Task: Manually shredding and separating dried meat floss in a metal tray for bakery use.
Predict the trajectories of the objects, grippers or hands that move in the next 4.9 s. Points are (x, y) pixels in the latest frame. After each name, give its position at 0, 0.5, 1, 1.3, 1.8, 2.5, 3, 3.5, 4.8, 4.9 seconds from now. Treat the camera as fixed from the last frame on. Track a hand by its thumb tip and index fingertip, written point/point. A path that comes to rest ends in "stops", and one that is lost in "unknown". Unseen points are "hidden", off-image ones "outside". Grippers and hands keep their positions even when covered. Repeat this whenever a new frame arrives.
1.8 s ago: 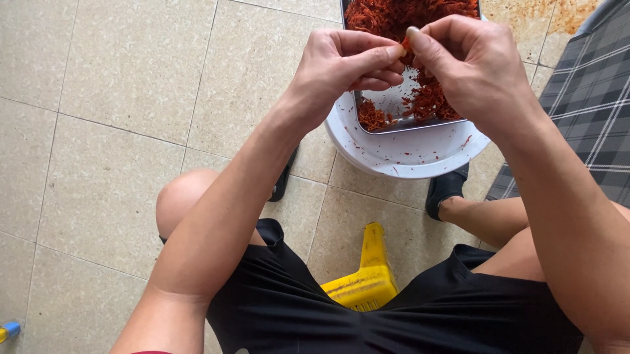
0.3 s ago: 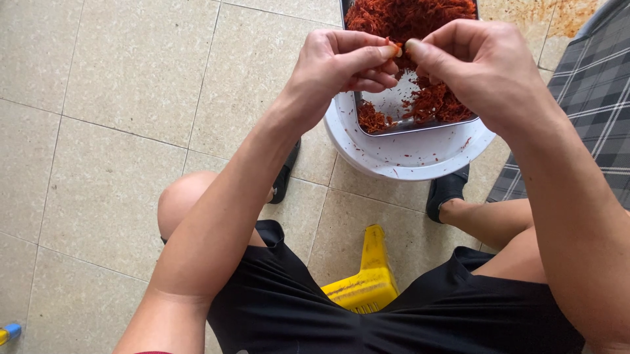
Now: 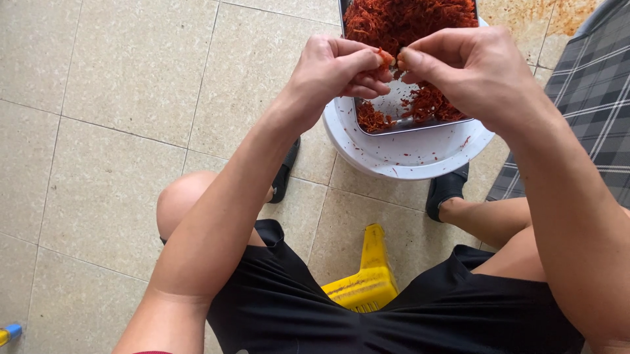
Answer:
clump of red meat floss: (388, 59) (402, 55) (402, 65) (391, 74) (391, 67) (390, 67) (400, 54) (403, 53) (380, 59) (383, 58)
left hand: (375, 54)/(387, 56) (386, 62)/(396, 60) (395, 85)/(399, 74) (383, 81)/(393, 58) (382, 76)/(393, 46) (382, 74)/(394, 54) (382, 61)/(391, 51) (390, 58)/(402, 48) (374, 64)/(372, 63) (380, 63)/(385, 54)
right hand: (408, 62)/(406, 54) (414, 46)/(410, 43) (403, 54)/(406, 50) (403, 63)/(405, 55) (421, 41)/(421, 43) (416, 37)/(416, 41) (413, 45)/(415, 49) (411, 42)/(407, 54) (432, 25)/(431, 35) (421, 31)/(423, 38)

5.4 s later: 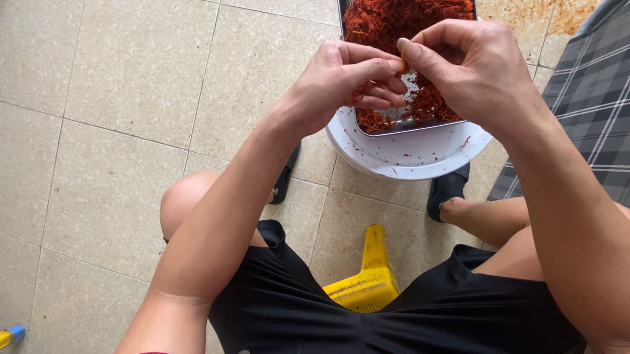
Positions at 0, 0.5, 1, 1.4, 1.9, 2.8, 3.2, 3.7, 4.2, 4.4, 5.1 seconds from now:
clump of red meat floss: (404, 65) (382, 53) (395, 59) (397, 57) (397, 57) (399, 61) (380, 65) (361, 90) (395, 49) (403, 61) (381, 51)
left hand: (389, 61)/(402, 66) (366, 46)/(381, 50) (382, 56)/(389, 66) (384, 60)/(394, 57) (381, 57)/(390, 55) (383, 59)/(392, 56) (380, 61)/(384, 63) (385, 62)/(387, 72) (378, 43)/(401, 61) (396, 69)/(405, 60) (370, 49)/(385, 56)
right hand: (406, 50)/(410, 47) (428, 29)/(430, 34) (408, 57)/(406, 50) (406, 53)/(404, 48) (407, 51)/(406, 46) (409, 50)/(409, 52) (416, 43)/(417, 47) (410, 66)/(404, 53) (402, 52)/(407, 50) (405, 49)/(405, 47) (418, 33)/(417, 35)

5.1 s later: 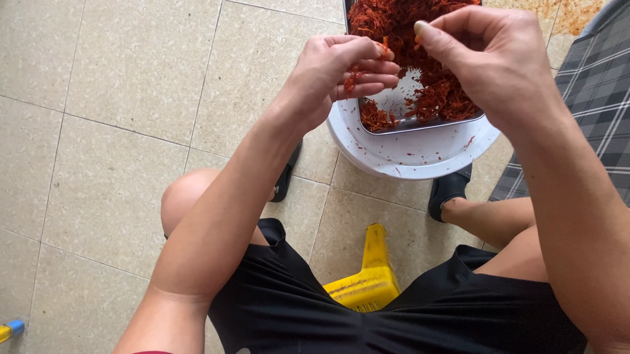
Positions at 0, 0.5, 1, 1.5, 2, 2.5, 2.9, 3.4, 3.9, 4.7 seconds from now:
clump of red meat floss: (385, 48) (396, 66) (371, 95) (404, 53) (399, 46) (403, 47) (399, 54) (400, 46) (404, 40) (400, 66)
left hand: (373, 46)/(389, 53) (391, 71)/(384, 77) (359, 15)/(409, 66) (388, 51)/(402, 54) (385, 47)/(405, 44) (395, 50)/(409, 48) (390, 52)/(404, 55) (391, 51)/(404, 47) (391, 45)/(403, 41) (394, 62)/(395, 71)
right hand: (423, 30)/(422, 32) (410, 64)/(416, 52) (385, 95)/(383, 79) (413, 57)/(419, 47) (411, 44)/(411, 43) (412, 43)/(411, 45) (411, 44)/(405, 50) (409, 49)/(408, 52) (417, 36)/(413, 40) (420, 50)/(427, 47)

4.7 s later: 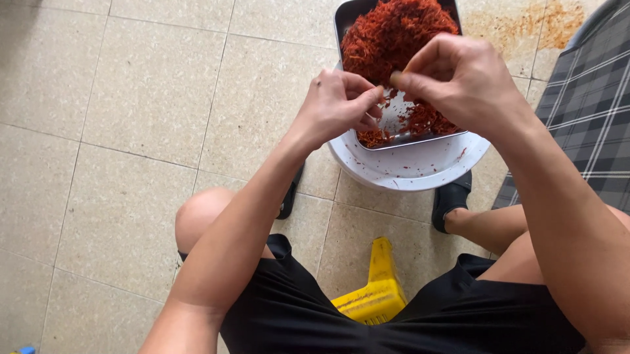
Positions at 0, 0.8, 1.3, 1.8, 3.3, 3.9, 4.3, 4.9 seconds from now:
clump of red meat floss: (386, 90) (378, 85) (386, 74) (396, 75) (399, 60) (397, 63) (402, 60) (404, 66)
left hand: (380, 88)/(382, 94) (361, 45)/(403, 73) (379, 84)/(389, 78) (383, 80)/(389, 87) (388, 68)/(396, 59) (382, 65)/(391, 64) (392, 68)/(397, 54) (396, 77)/(402, 69)
right hand: (401, 77)/(409, 73) (387, 92)/(391, 85) (415, 53)/(415, 56) (399, 67)/(406, 75) (413, 51)/(411, 50) (410, 53)/(409, 56) (410, 55)/(409, 58) (409, 56)/(408, 61)

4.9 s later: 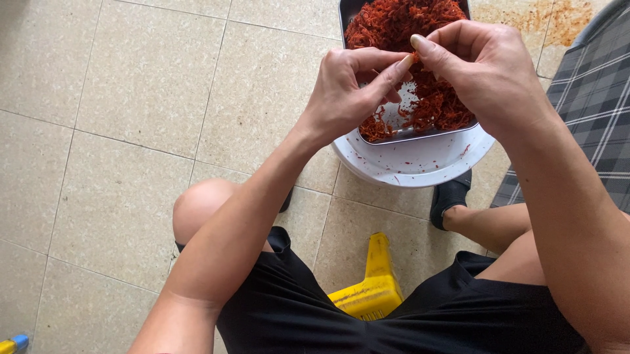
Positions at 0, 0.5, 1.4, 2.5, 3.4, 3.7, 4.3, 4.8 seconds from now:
clump of red meat floss: (414, 57) (392, 73) (417, 71) (409, 65) (399, 55) (393, 56) hidden hidden
left hand: (405, 69)/(412, 60) (385, 73)/(389, 74) (408, 84)/(413, 72) (405, 69)/(408, 69) (394, 55)/(401, 51) (387, 52)/(393, 55) (378, 94)/(377, 98) (391, 100)/(391, 98)
right hand: (420, 46)/(418, 52) (439, 33)/(435, 39) (421, 51)/(420, 55) (411, 55)/(417, 56) (407, 62)/(405, 58) (405, 64)/(405, 60) (409, 103)/(396, 96) (441, 114)/(421, 96)

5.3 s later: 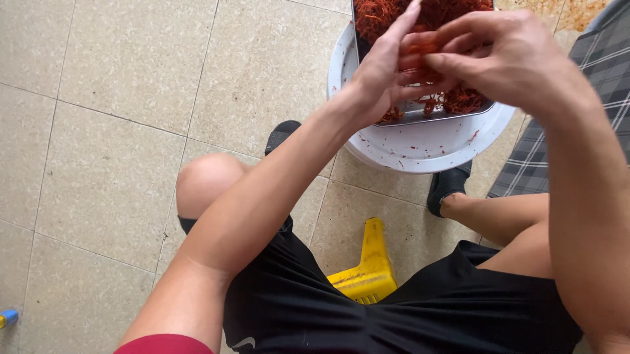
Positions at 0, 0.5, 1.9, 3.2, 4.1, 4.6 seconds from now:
handful of red meat floss: (421, 59) (395, 62) (388, 78) (382, 61) (390, 64) (387, 64)
left hand: (413, 13)/(446, 41) (403, 10)/(419, 46) (423, 53)/(430, 47) (411, 22)/(420, 17) (427, 39)/(436, 32) (423, 28)/(431, 25)
right hand: (436, 62)/(439, 37) (440, 109)/(426, 83) (442, 40)/(444, 35) outside/(463, 17) (446, 24)/(442, 28) (460, 3)/(446, 12)

